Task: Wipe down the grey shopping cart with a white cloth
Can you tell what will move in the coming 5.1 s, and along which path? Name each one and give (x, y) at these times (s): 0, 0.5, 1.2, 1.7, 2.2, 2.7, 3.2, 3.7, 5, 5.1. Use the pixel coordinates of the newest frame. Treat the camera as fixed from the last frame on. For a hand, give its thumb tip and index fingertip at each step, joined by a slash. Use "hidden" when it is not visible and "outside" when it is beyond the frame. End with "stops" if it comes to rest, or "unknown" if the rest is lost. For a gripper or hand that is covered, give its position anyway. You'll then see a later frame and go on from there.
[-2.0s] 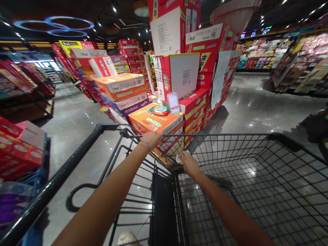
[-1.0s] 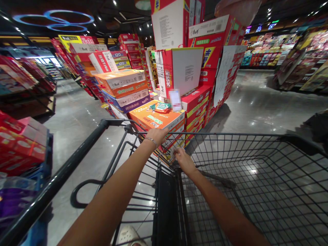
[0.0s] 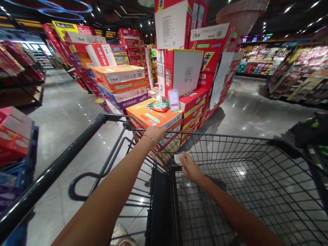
white cloth: (178, 159) (171, 158) (166, 161) (170, 163) (174, 159) (180, 153) (183, 164) (188, 167) (188, 153) (188, 152)
grey wire shopping cart: (189, 186) (186, 182) (189, 181) (186, 180) (190, 181) (189, 182) (187, 181) (188, 183) (191, 182) (191, 180)
left hand: (162, 138)/(164, 132) (163, 138)/(164, 131) (165, 137)/(166, 131) (165, 136)/(166, 131) (167, 136)/(168, 130) (166, 137)/(167, 131) (165, 137)/(166, 131) (166, 137)/(167, 130) (184, 145)/(191, 137) (183, 144)/(191, 136)
right hand: (184, 166)/(177, 159) (173, 163)/(169, 160) (169, 164)/(167, 164) (170, 166)/(167, 165) unknown

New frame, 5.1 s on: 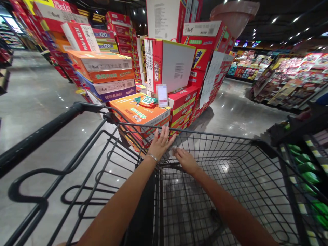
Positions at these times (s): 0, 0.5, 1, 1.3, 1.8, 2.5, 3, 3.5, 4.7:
white cloth: (174, 151) (189, 159) (185, 159) (179, 155) (175, 143) (167, 153) (175, 161) hidden (186, 160)
grey wire shopping cart: (173, 180) (170, 178) (169, 180) (166, 184) (161, 188) (163, 183) (162, 186) stops
left hand: (168, 142)/(176, 135) (167, 132)/(174, 128) (168, 129)/(170, 126) (163, 132)/(167, 127) (158, 133)/(161, 129) (158, 137)/(161, 131) (157, 137)/(161, 131) (157, 137)/(161, 131) (159, 145)/(162, 131)
right hand: (177, 158)/(173, 156) (192, 163)/(186, 162) (185, 156)/(189, 155) (180, 154)/(185, 154) (174, 146)/(173, 143) (170, 158)/(167, 155) (180, 165)/(175, 163) unknown

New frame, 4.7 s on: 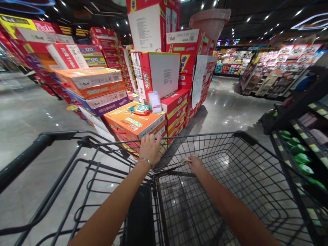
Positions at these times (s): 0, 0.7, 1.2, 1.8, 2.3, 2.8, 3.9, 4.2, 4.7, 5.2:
white cloth: (187, 161) (193, 156) (192, 160) (193, 151) (201, 156) (202, 152) (169, 172) (158, 175) (160, 180) (161, 180)
grey wire shopping cart: (165, 190) (167, 188) (166, 186) (166, 188) (167, 187) (167, 186) (168, 188) (165, 182) (164, 184) (171, 189)
left hand: (157, 150)/(159, 137) (158, 143)/(157, 136) (157, 142)/(158, 137) (158, 142)/(158, 136) (158, 142)/(159, 136) (158, 142)/(158, 136) (148, 149)/(148, 139) (150, 149)/(150, 139) (149, 144)/(151, 139) (160, 184)/(160, 183)
right hand: (187, 158)/(191, 156) (194, 156)/(195, 153) (190, 154)/(193, 154) (194, 152)/(196, 147) (203, 148)/(202, 149) (200, 151)/(204, 148) (174, 177)/(168, 176) (162, 179)/(156, 177) (163, 182)/(159, 183) unknown

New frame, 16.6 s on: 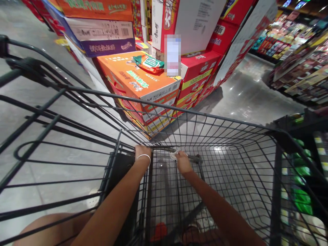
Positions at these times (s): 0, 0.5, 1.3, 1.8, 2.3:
white cloth: (175, 156) (174, 161) (162, 155) (153, 159) (155, 154)
right hand: (179, 160)/(173, 159) (175, 158)/(172, 158) (166, 161)/(158, 158) (155, 164)/(149, 164) (159, 163)/(152, 162)

